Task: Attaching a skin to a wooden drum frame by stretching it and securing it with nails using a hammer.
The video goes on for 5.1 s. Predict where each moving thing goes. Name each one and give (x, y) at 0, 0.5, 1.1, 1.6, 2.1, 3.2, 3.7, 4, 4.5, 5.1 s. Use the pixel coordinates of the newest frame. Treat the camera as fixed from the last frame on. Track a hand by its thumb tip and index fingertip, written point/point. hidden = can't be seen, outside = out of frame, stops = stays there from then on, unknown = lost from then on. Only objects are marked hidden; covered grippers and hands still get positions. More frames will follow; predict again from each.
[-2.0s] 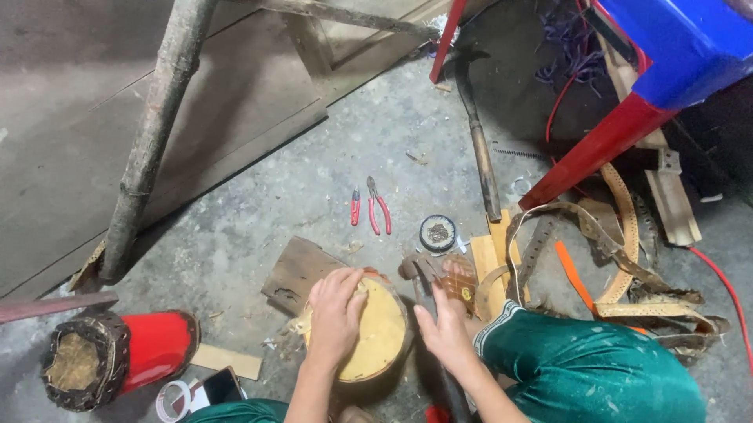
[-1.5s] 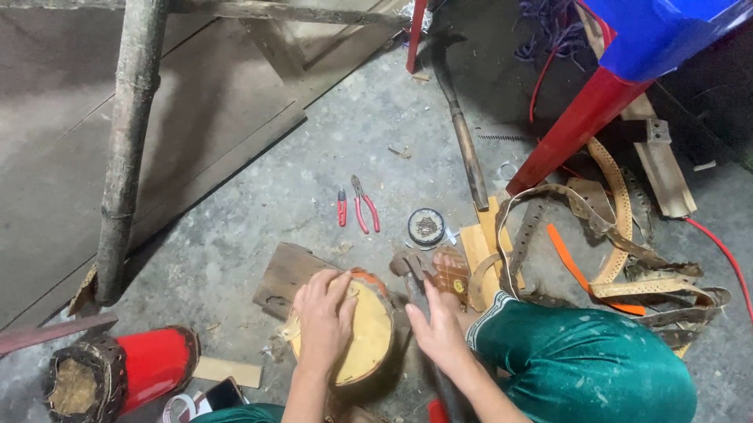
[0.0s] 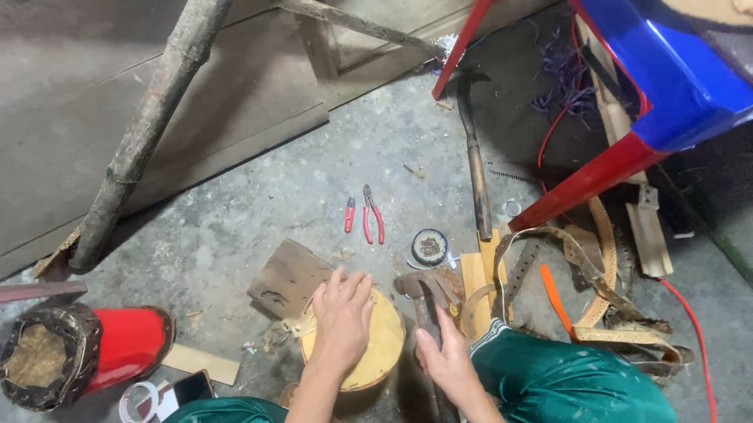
claw hammer: (428, 321) (423, 327) (435, 331) (435, 329) (443, 332) (429, 332) (431, 329) (419, 325) (453, 328) (429, 328)
right hand: (421, 333)/(424, 306) (416, 346)/(419, 311) (425, 356)/(430, 319) (428, 354)/(434, 314) (436, 358)/(437, 323) (425, 356)/(427, 321) (426, 353)/(428, 318) (422, 353)/(423, 313) (442, 351)/(449, 312) (425, 353)/(429, 318)

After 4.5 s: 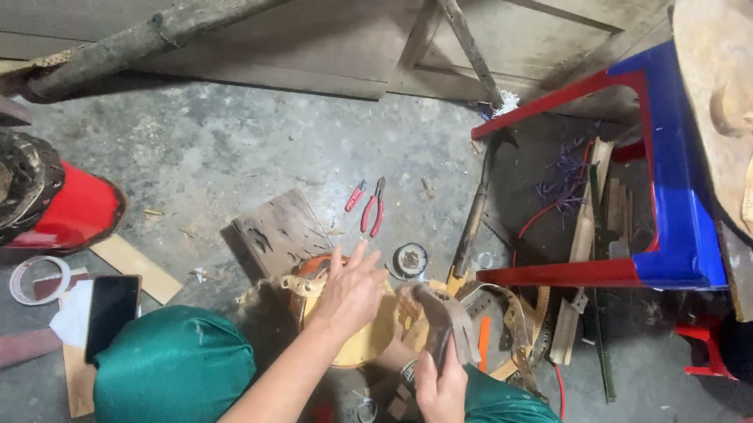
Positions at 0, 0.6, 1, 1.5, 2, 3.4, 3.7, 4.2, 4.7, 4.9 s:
claw hammer: (440, 342) (420, 334) (438, 343) (439, 330) (433, 343) (440, 344) (434, 343) (416, 330) (439, 344) (436, 333)
right hand: (423, 358)/(440, 326) (409, 354)/(423, 324) (417, 358)/(425, 331) (423, 352)/(443, 324) (414, 363)/(429, 331) (423, 367)/(454, 333) (419, 361)/(443, 330) (406, 352)/(418, 323) (419, 359)/(440, 326) (420, 355)/(437, 322)

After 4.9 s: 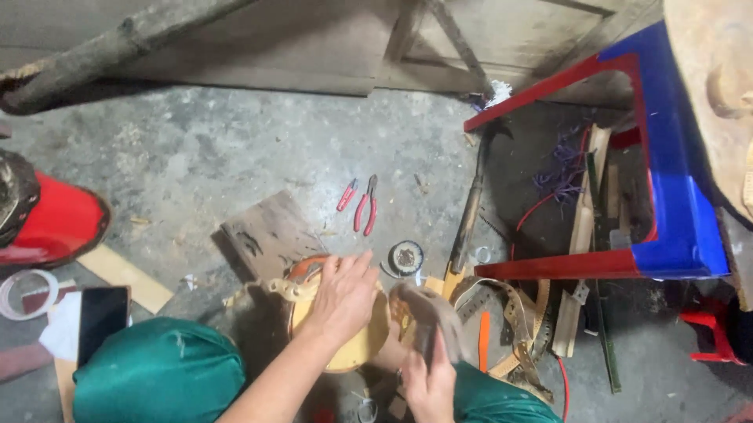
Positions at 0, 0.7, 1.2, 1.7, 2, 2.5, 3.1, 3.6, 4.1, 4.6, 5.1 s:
claw hammer: (428, 337) (431, 351) (409, 340) (425, 345) (417, 342) (410, 332) (418, 345) (417, 341) (409, 342) stops
left hand: (373, 294)/(372, 276) (371, 293)/(372, 268) (368, 289)/(372, 263) stops
right hand: (413, 361)/(429, 326) (409, 369)/(430, 328) (399, 362)/(418, 326) (411, 364)/(434, 329) (403, 362)/(421, 326) (408, 357)/(418, 322) (405, 359)/(416, 322) (401, 365)/(417, 329) (402, 372)/(429, 340) (392, 368)/(411, 338) (395, 372)/(418, 349)

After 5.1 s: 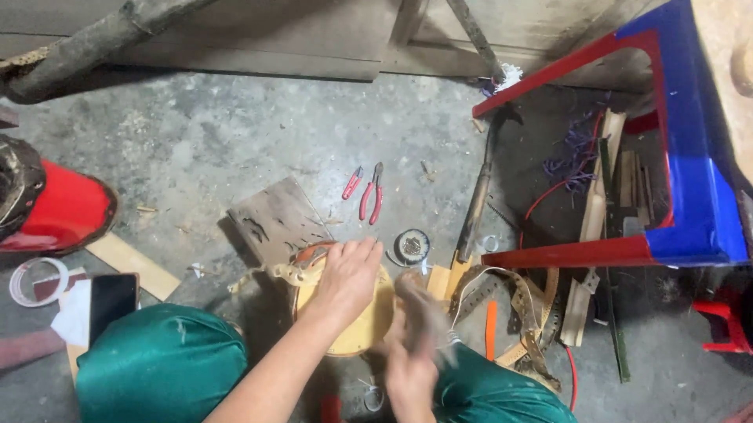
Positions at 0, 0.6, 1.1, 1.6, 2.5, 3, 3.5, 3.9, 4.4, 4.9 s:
small wooden drum with yellow skin: (342, 304) (343, 302) (345, 305) (348, 302) (352, 299) (351, 299) (361, 302) (356, 300) (351, 298) (345, 289)
claw hammer: (415, 329) (433, 350) (410, 324) (440, 346) (425, 335) (416, 324) (439, 337) (436, 331) (422, 319) (415, 304)
left hand: (373, 269)/(377, 243) (371, 271)/(377, 246) (375, 269)/(378, 246) (387, 281)/(377, 241) (368, 268)/(382, 244) (373, 270)/(383, 244) (394, 280)/(390, 242) (391, 279)/(386, 245) (386, 275)/(375, 238) (380, 268)/(372, 234)
right hand: (404, 354)/(428, 333) (405, 361)/(434, 333) (395, 343)/(415, 311) (421, 361)/(453, 331) (407, 352)/(430, 326) (401, 343)/(422, 309) (421, 353)/(446, 323) (420, 346)/(431, 315) (408, 339)/(416, 314) (403, 326)/(414, 304)

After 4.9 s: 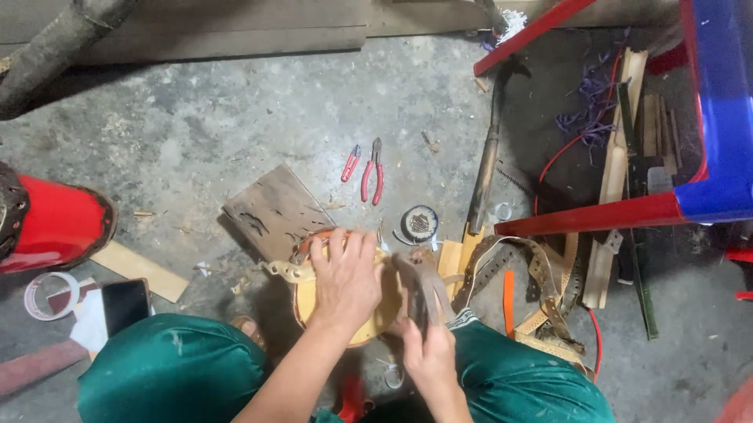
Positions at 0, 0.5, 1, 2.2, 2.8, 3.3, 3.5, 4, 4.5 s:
small wooden drum with yellow skin: (345, 291) (343, 300) (341, 297) (339, 307) (340, 306) (341, 308) (341, 304) (340, 303) (350, 314)
claw hammer: (419, 303) (418, 308) (452, 332) (410, 321) (443, 350) (411, 314) (438, 337) (463, 333) (428, 335)
left hand: (381, 267)/(369, 232) (379, 268)/(368, 236) (377, 267)/(366, 231) (372, 266)/(366, 236) (374, 267)/(366, 234) (373, 266)/(367, 237) (373, 265)/(368, 236) (384, 271)/(370, 238) (340, 271)/(340, 253)
right hand: (408, 328)/(418, 304) (407, 331)/(422, 294) (426, 348)/(457, 323) (396, 336)/(411, 301) (413, 356)/(433, 328) (397, 334)/(422, 300) (412, 354)/(449, 326) (442, 349)/(473, 319) (408, 341)/(431, 311)

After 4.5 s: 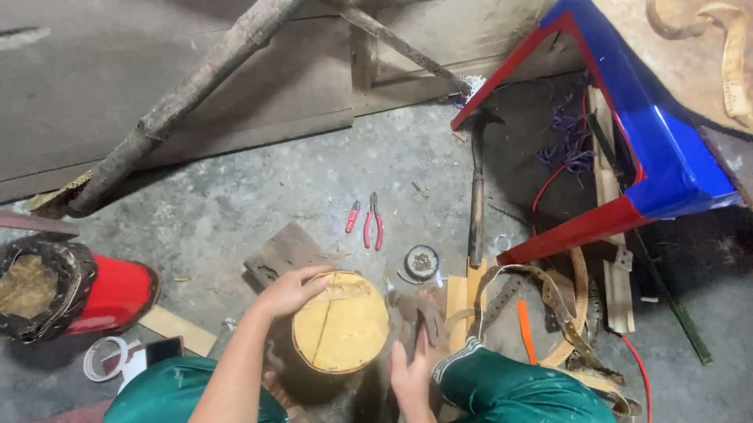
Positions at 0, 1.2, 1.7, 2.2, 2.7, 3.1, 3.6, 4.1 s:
small wooden drum with yellow skin: (340, 323) (343, 331) (335, 327) (339, 330) (343, 310) (335, 306) stops
claw hammer: (416, 338) (422, 313) (413, 314) (403, 319) (423, 289) (370, 295) (358, 289) (377, 289)
left hand: (325, 284)/(328, 272) (322, 300)/(321, 281) (313, 295)/(320, 283) (308, 299)/(313, 287) (315, 302)/(307, 279) (310, 298)/(307, 275) (306, 294)/(305, 272) (304, 295)/(302, 273)
right hand: (397, 346)/(418, 317) (406, 327)/(421, 296) (396, 332)/(413, 294) (395, 319)/(410, 303) (410, 294)/(428, 267) (366, 309)/(384, 279) (355, 305)/(359, 272) (368, 303)/(375, 274)

